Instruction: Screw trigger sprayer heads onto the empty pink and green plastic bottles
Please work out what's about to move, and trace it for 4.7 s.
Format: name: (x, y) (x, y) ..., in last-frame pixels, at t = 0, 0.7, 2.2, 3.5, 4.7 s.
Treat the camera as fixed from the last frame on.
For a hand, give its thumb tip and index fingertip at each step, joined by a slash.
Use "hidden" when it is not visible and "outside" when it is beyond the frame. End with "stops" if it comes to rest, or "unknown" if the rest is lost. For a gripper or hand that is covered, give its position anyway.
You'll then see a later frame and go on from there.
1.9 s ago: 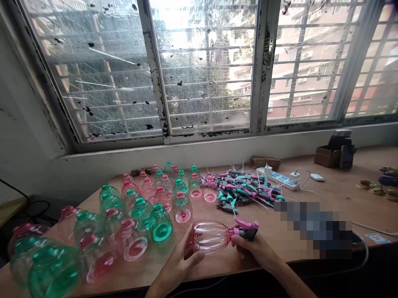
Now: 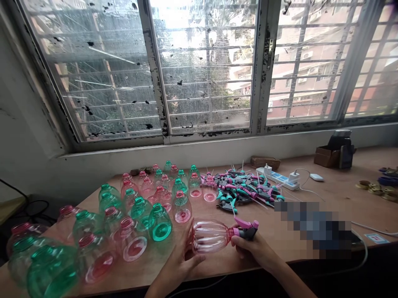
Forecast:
right hand: (233, 236)/(229, 231) (232, 239)/(233, 242) (230, 239)/(226, 226) (232, 236)/(228, 228) (231, 238)/(226, 225)

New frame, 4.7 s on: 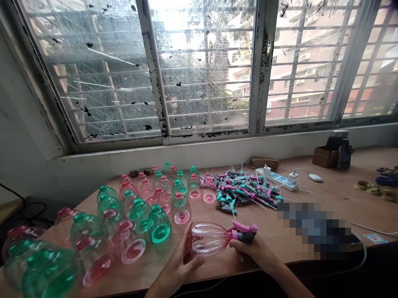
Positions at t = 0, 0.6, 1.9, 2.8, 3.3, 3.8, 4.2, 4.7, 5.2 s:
right hand: (231, 240)/(226, 226) (231, 240)/(226, 227) (231, 241)/(233, 249) (229, 242)/(224, 228) (230, 242)/(225, 226) (229, 243)/(225, 226) (229, 242)/(225, 223) (229, 243)/(225, 232) (230, 241)/(225, 222)

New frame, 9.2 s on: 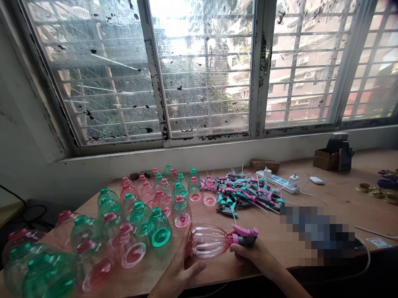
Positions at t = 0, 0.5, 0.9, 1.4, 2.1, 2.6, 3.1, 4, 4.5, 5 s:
right hand: (231, 245)/(227, 227) (234, 242)/(230, 233) (234, 242)/(232, 238) (233, 241)/(233, 238) (234, 241)/(232, 236) (234, 241)/(232, 235) (234, 242)/(232, 242) (234, 240)/(231, 236) (235, 240)/(229, 232) (234, 240)/(228, 228)

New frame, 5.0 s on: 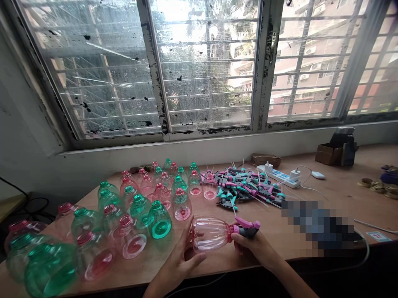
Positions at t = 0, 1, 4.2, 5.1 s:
right hand: (233, 233)/(228, 221) (233, 235)/(227, 220) (230, 230)/(229, 234) (232, 232)/(232, 241)

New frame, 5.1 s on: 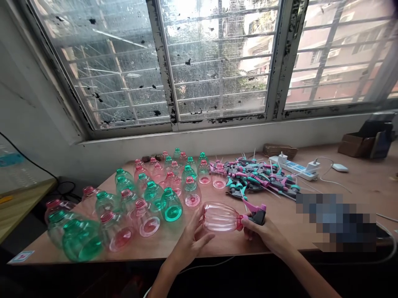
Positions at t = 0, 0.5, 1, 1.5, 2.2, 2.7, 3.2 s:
pink plastic bottle: (221, 219) (221, 215) (223, 222) (223, 224) (221, 229) stops
pink and black trigger sprayer head: (256, 216) (258, 216) (259, 215) (259, 215) (256, 218) (254, 229) (254, 220)
left hand: (212, 232)/(205, 204) (209, 228)/(206, 204) (214, 239)/(207, 206) (215, 242)/(205, 205) (218, 253)/(210, 212) (213, 247)/(205, 210) (218, 251)/(207, 210)
right hand: (241, 218)/(241, 227) (243, 216)/(239, 224) (244, 215)/(247, 229) (245, 213)/(247, 233) (243, 218)/(245, 230) (240, 230)/(236, 230) (242, 218)/(238, 223)

